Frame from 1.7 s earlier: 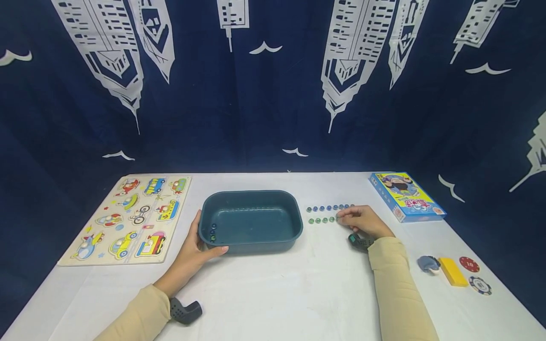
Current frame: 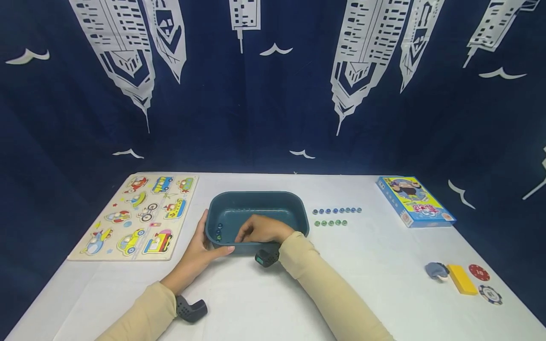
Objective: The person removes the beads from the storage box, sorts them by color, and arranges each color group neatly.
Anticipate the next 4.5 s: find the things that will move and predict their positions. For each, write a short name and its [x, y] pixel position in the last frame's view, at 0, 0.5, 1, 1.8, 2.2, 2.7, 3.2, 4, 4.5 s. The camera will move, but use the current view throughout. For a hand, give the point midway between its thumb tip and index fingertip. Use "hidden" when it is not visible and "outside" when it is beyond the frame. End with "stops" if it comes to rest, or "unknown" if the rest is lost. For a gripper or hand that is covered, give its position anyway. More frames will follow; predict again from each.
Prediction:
green glass marble: hidden hidden [239, 237] [296, 206] [343, 200] [353, 216] [352, 222] stops
right hand: [246, 244] [246, 246] [247, 238] [305, 205] [347, 201] [360, 218] [358, 221] [305, 205] [255, 229]

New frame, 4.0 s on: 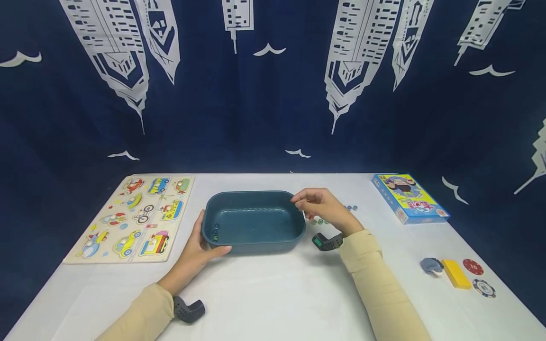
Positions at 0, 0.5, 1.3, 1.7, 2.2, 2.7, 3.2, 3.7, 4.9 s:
green glass marble: hidden hidden hidden hidden [245, 227] [300, 198] [347, 201] [354, 217] [352, 219]
right hand: [300, 204] [251, 229] [234, 245] [234, 244] [253, 228] [305, 199] [352, 202] [358, 216] [276, 212]

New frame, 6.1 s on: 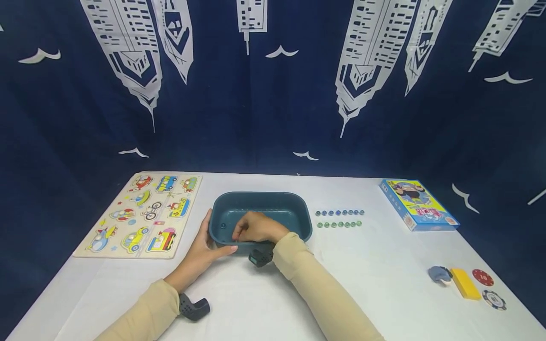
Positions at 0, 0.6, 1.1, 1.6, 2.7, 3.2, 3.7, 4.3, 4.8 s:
green glass marble: hidden [276, 207] [333, 190] [368, 206] [367, 223] stops
right hand: [243, 240] [281, 210] [339, 193] [374, 205] [375, 201] [330, 198] [276, 222] [252, 246] [255, 243]

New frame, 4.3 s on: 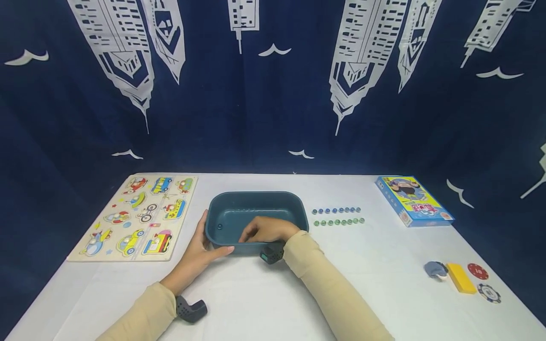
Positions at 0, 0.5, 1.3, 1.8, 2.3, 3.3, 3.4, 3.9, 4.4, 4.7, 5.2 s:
green glass marble: hidden hidden [304, 201] [357, 194] [369, 217] stops
right hand: [249, 246] [252, 243] [311, 203] [361, 196] [376, 214] [355, 193] [344, 193] [299, 203] [268, 220] [251, 235] [232, 244]

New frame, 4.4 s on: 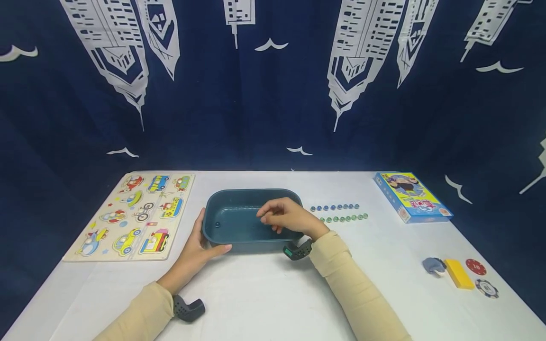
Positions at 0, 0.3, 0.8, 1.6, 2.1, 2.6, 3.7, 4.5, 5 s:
blue glass marble: hidden hidden hidden [231, 232] [277, 204] [349, 179] [363, 205] stops
right hand: [266, 218] [249, 233] [229, 243] [236, 233] [281, 207] [352, 180] [371, 205] [336, 177] [264, 212]

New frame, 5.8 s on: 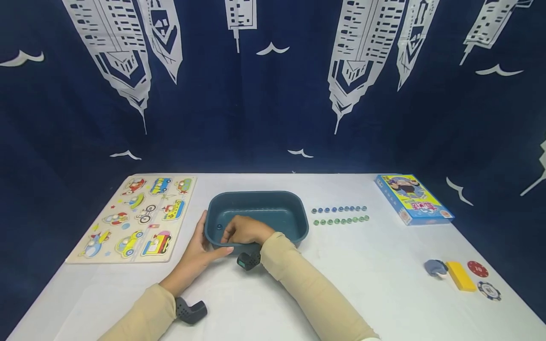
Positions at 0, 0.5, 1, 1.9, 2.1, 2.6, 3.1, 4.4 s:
blue glass marble: hidden hidden [252, 211] [366, 184] [373, 192] [373, 207] stops
right hand: [232, 247] [233, 240] [259, 210] [371, 185] [378, 191] [380, 205] [382, 202] [256, 228]

